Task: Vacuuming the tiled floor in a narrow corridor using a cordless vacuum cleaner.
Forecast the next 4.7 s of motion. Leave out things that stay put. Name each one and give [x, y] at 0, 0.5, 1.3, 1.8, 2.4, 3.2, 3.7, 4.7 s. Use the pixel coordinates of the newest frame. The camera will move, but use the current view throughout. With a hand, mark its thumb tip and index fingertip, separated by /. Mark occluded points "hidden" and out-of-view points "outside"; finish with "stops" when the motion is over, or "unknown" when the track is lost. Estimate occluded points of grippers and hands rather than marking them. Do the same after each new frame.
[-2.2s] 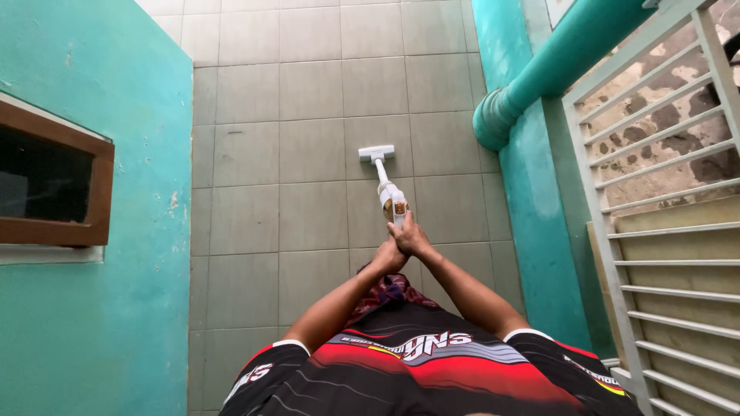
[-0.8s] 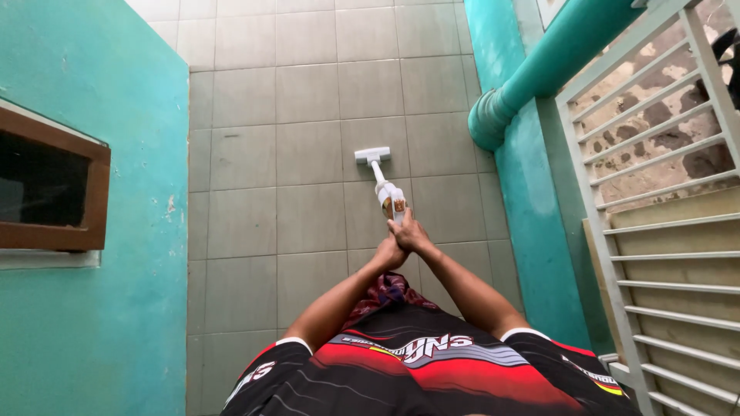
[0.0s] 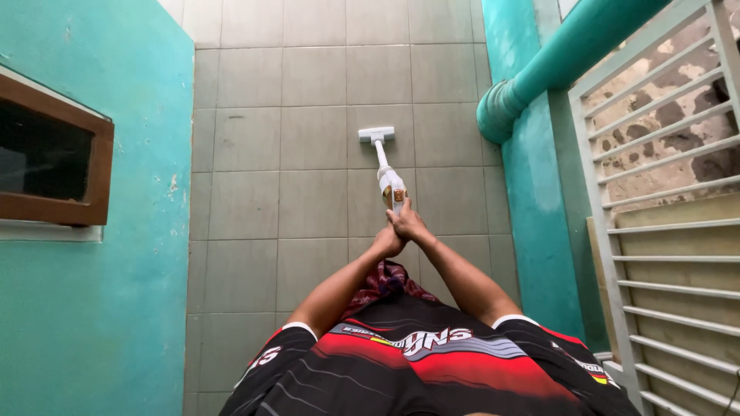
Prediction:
left hand: [411, 233]/[403, 222] [412, 240]/[400, 224] [410, 239]/[402, 226] [410, 241]/[408, 229] [408, 242]/[404, 230] [410, 249]/[405, 243] [413, 249]/[407, 243] [409, 236]/[406, 226]
right hand: [388, 211]/[405, 198] [388, 218]/[404, 206] [388, 217]/[405, 206] [386, 218]/[404, 207] [385, 220]/[402, 210] [386, 224]/[402, 213] [388, 224]/[405, 215] [386, 211]/[406, 202]

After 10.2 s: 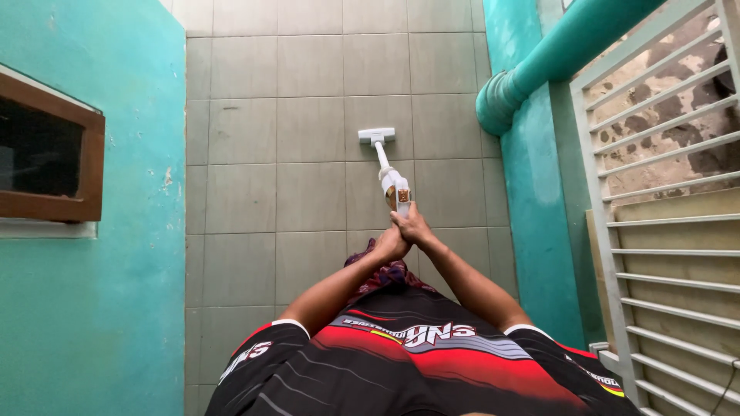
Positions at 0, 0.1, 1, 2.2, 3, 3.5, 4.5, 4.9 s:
left hand: [413, 236]/[406, 232] [411, 238]/[401, 223] [410, 235]/[405, 232] [409, 235]/[404, 230] [414, 240]/[407, 238] [420, 256]/[416, 249] [418, 228]/[413, 223] [419, 234]/[408, 228]
right hand: [392, 213]/[406, 204] [392, 213]/[408, 203] [389, 211]/[406, 205] [387, 213]/[404, 207] [393, 218]/[410, 210] [400, 223]/[418, 216] [395, 205]/[412, 197] [398, 209]/[412, 204]

